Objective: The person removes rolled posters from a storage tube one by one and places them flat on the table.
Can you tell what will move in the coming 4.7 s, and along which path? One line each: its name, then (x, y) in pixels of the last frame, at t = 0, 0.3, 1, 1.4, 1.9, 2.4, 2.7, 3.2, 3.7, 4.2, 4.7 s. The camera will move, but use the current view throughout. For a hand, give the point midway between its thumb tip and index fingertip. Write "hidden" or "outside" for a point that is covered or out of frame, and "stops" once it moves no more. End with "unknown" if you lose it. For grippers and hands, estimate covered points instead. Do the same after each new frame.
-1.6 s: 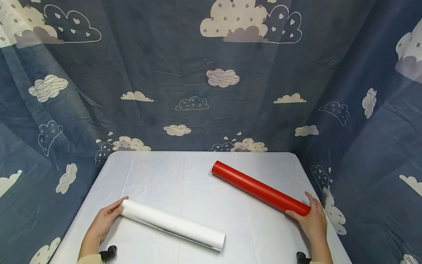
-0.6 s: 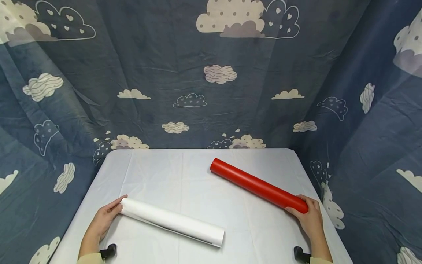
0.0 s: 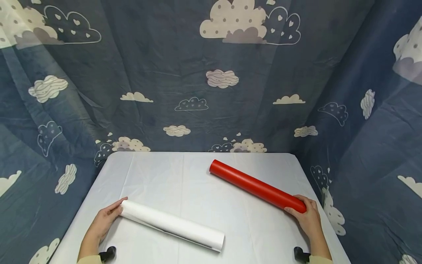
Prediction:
red poster tube: (257, 186) (255, 184) (250, 181) (250, 180) (244, 175) (236, 170) (232, 166) (225, 163) (216, 160) (210, 159) (210, 158)
right hand: (295, 200) (293, 196) (288, 189) (287, 187) (281, 181) (272, 173) (266, 169) (259, 164) (250, 159) (245, 156) (244, 152)

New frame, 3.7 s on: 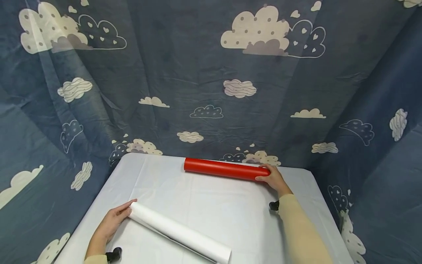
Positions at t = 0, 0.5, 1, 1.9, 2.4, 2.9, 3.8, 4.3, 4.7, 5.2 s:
racing poster with white back: (179, 233) (179, 233) (179, 233) (179, 233) (179, 233) (179, 231) (181, 227) (185, 226) (188, 225) (194, 218)
left hand: (142, 203) (142, 202) (142, 201) (142, 201) (143, 201) (142, 201) (173, 211) (184, 219) (187, 222) (196, 216)
right hand: (263, 171) (258, 167) (256, 163) (219, 231) (208, 248) (211, 249) (219, 242) (223, 239) (227, 230) (235, 211)

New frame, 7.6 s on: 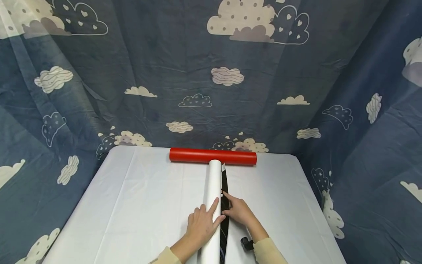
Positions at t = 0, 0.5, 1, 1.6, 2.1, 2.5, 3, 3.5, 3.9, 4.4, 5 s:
left hand: (228, 206) (230, 211) (230, 217) (225, 220) (226, 221) (220, 218) (222, 219) (217, 217) (217, 218) (217, 220) (211, 216)
right hand: (228, 200) (231, 200) (233, 201) (234, 201) (235, 201) (237, 200) (238, 200) (240, 200) (243, 200) (245, 199) (246, 200)

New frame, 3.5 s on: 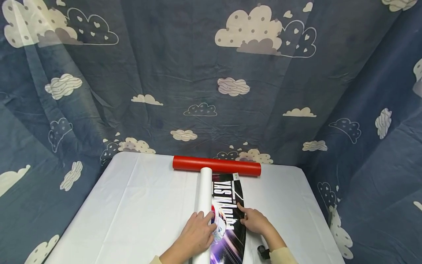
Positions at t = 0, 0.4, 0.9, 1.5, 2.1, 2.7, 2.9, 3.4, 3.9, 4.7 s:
left hand: (220, 229) (220, 230) (219, 232) (214, 228) (210, 225) (208, 225) (206, 223) (206, 222) (201, 220) (196, 220)
right hand: (244, 211) (246, 211) (248, 211) (250, 211) (252, 211) (255, 211) (256, 211) (258, 211) (259, 211) (262, 212)

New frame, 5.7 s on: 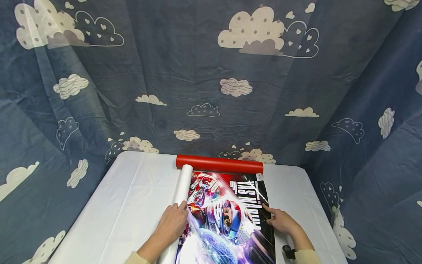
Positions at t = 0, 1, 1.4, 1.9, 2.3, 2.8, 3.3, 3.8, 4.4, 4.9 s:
left hand: (191, 215) (188, 216) (185, 216) (184, 215) (182, 209) (177, 207) (164, 198) (163, 200) (156, 196) (154, 195)
right hand: (269, 211) (278, 212) (280, 212) (282, 211) (284, 212) (287, 213) (290, 213) stops

